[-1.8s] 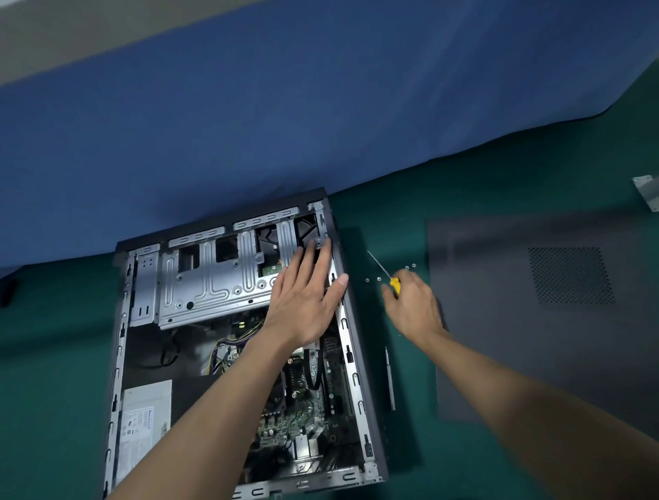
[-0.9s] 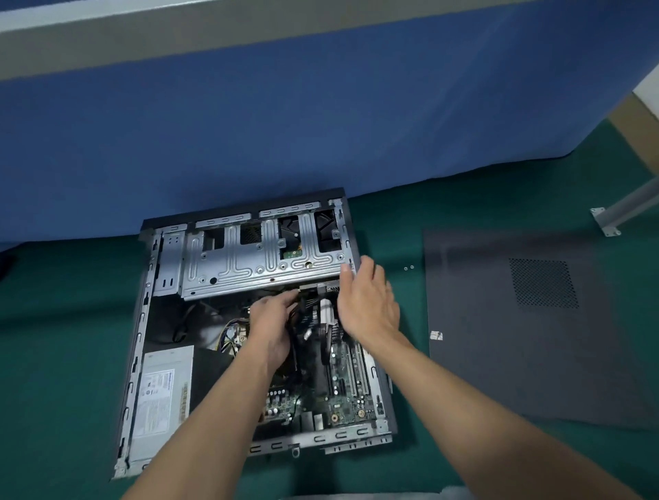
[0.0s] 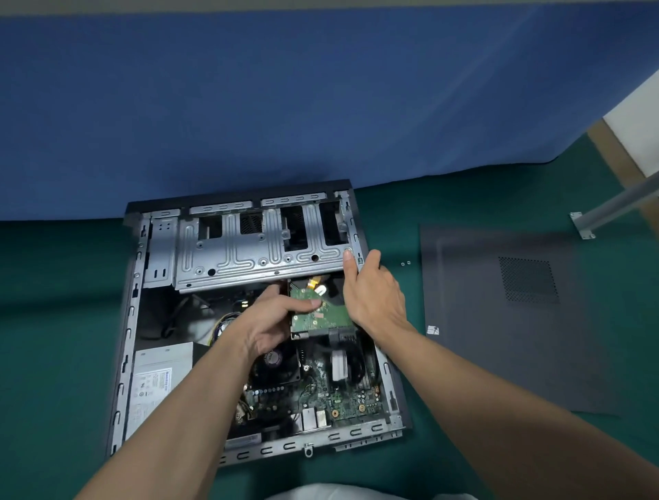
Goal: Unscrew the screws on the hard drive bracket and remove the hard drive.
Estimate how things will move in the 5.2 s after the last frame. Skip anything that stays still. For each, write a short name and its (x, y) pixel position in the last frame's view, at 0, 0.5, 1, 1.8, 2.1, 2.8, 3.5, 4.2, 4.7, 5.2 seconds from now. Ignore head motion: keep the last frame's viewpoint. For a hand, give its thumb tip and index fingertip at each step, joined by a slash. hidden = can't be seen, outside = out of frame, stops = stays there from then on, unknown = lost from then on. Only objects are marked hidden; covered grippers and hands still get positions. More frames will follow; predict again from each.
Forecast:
hard drive with green circuit board: (319, 299) (315, 328) (309, 311) (230, 220) (244, 238) (248, 243) (244, 242) (242, 247) (214, 238) (323, 233)
black SATA cable with white tag: (351, 369) (351, 369) (351, 369) (316, 328) (320, 339) (323, 338) hidden hidden hidden (337, 390)
left hand: (323, 313)/(290, 287) (320, 350)/(296, 324) (314, 342)/(293, 301) (248, 235)/(223, 215) (261, 247)/(213, 238) (266, 247)/(238, 243) (264, 248)/(236, 242) (265, 249)/(234, 245) (238, 237)/(209, 236) (314, 215)/(303, 220)
right hand: (347, 253)/(362, 269) (349, 252)/(364, 268) (370, 249)/(369, 261) (297, 256)/(297, 280) (295, 271)/(298, 294) (307, 267)/(292, 286) (287, 271)/(288, 301) (288, 266)/(296, 289) (284, 275)/(282, 302) (346, 256)/(383, 209)

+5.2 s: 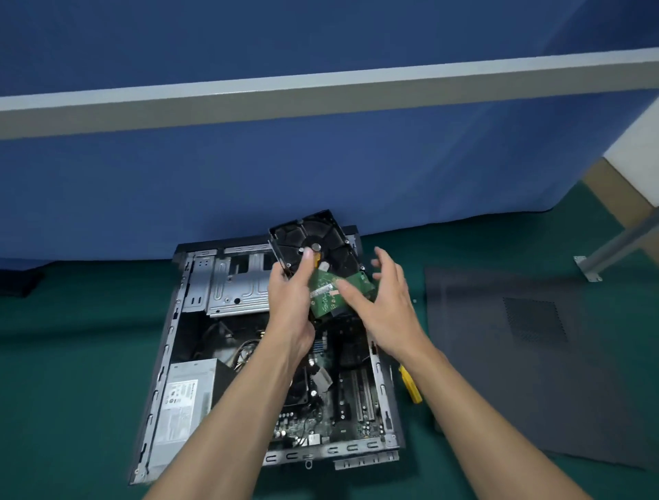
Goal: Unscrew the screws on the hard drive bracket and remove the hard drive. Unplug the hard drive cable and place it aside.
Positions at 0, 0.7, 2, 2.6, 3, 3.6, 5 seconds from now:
hard drive with green circuit board: (322, 265) (473, 311) (474, 323) stops
black SATA cable with white tag: (329, 397) hidden hidden hidden (321, 378) (328, 392) (337, 389)
left hand: (315, 250)/(309, 255) (404, 292)/(378, 272) (296, 311)/(293, 282) (289, 309)/(297, 285) (292, 311)/(299, 286) stops
right hand: (336, 280)/(373, 246) (452, 328)/(501, 301) (307, 342)/(317, 315) (328, 370)/(326, 357) (335, 361)/(343, 344) (333, 339)/(337, 334) (331, 333)/(332, 339)

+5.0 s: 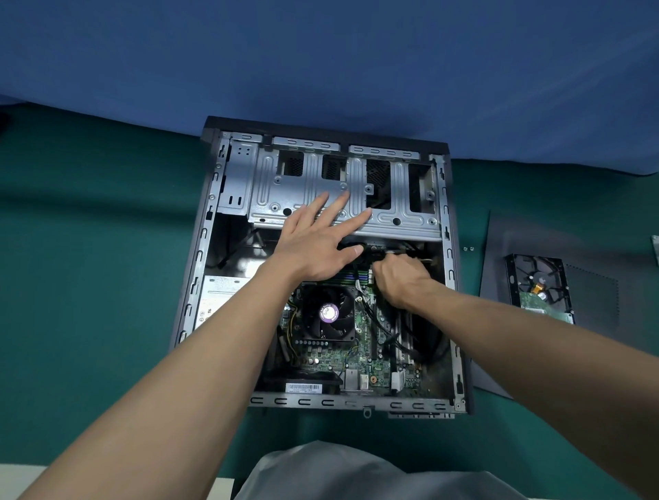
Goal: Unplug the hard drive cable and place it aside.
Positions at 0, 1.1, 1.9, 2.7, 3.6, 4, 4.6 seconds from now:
black SATA cable with white tag: (387, 332) (391, 330) (392, 330) (408, 304) outside outside (597, 295)
left hand: (362, 241)/(371, 205) (363, 240)/(371, 204) (364, 237)/(371, 204) (365, 239)/(372, 205) (461, 249)/(463, 200) (469, 272)/(450, 220) (465, 269)/(451, 219)
right hand: (384, 269)/(381, 274) (380, 276)/(382, 271) (380, 274)/(382, 269) (396, 248)/(401, 245) outside outside (537, 330)/(534, 316)

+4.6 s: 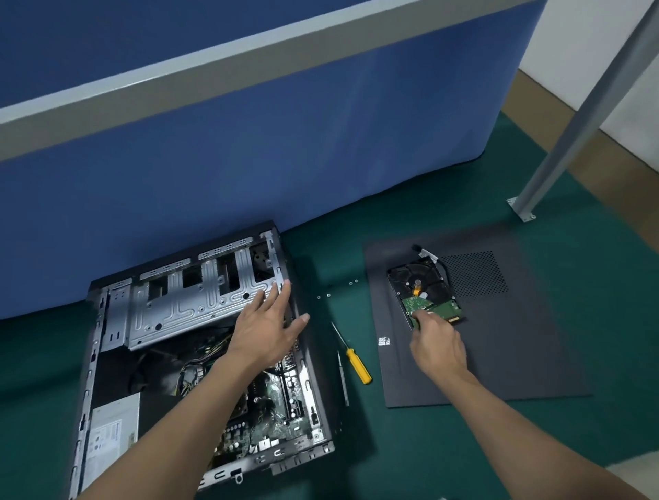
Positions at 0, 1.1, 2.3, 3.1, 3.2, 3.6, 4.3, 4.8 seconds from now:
black SATA cable with white tag: hidden hidden (304, 361) (312, 359) (309, 359) (296, 370) (244, 390) (282, 283)
left hand: (304, 311)/(285, 276) (183, 357)/(154, 319) (181, 354)/(155, 315) (181, 353)/(154, 314) (179, 353)/(153, 315) (177, 352)/(153, 313) (189, 354)/(174, 321) (293, 356)/(274, 339)
right hand: (420, 329)/(417, 317) (218, 344)/(236, 348) (231, 329)/(231, 327) (238, 332)/(237, 317) (235, 327)/(235, 317) (225, 336)/(232, 336) (246, 358)/(233, 362) (292, 278)/(279, 274)

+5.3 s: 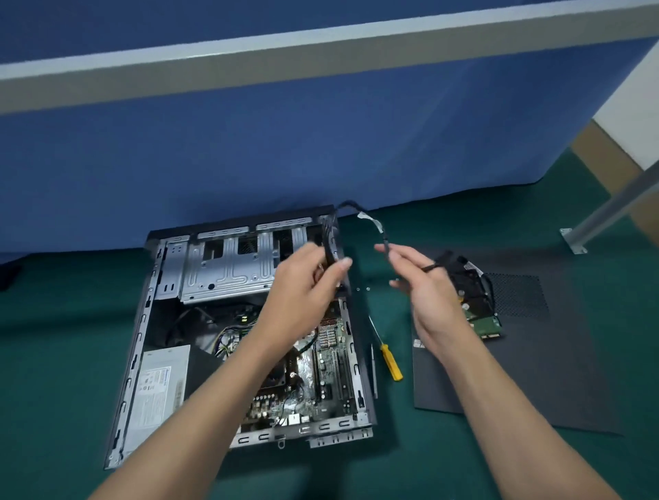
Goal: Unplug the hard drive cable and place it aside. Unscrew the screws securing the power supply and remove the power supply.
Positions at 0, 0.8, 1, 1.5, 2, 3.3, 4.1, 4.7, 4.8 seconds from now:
yellow-handled screwdriver: (388, 357) (388, 357) (388, 357) (388, 357) (382, 344) (200, 485) outside outside outside
black SATA cable with white tag: (366, 214) (498, 303) (501, 297) (510, 288) stops
left hand: (346, 255)/(333, 281) (394, 304)/(374, 280) (387, 296)/(370, 289) (376, 302)/(367, 302) (377, 324)/(374, 297) (121, 451)/(121, 444) (123, 460)/(139, 474) stops
right hand: (388, 255)/(377, 247) (506, 309)/(501, 311) (508, 303)/(499, 309) (479, 308)/(508, 308) (401, 368)/(393, 345) (191, 480)/outside outside outside outside

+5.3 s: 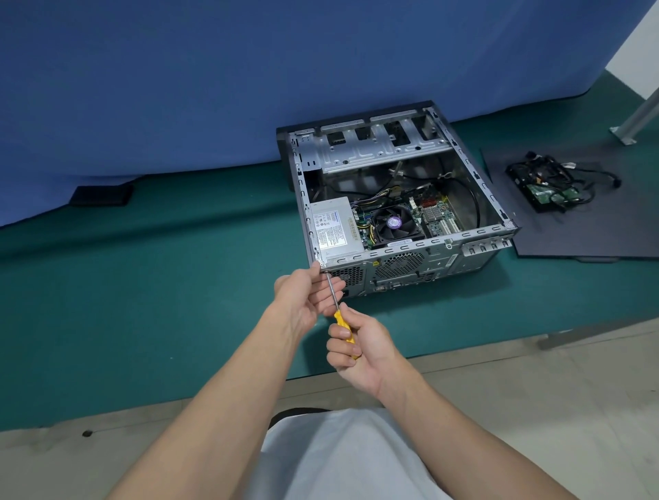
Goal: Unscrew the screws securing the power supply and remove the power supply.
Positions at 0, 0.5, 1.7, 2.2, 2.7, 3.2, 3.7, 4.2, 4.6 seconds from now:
left hand: (324, 266)/(332, 279) (323, 265)/(331, 278) (334, 286)/(330, 281) stops
right hand: (336, 308)/(339, 317) (337, 303)/(332, 319) (326, 336)/(329, 346) (328, 340)/(326, 337) (331, 345)/(329, 340) (334, 339)/(330, 335) (334, 346)/(328, 335) (333, 344)/(332, 345) (331, 339)/(329, 340)

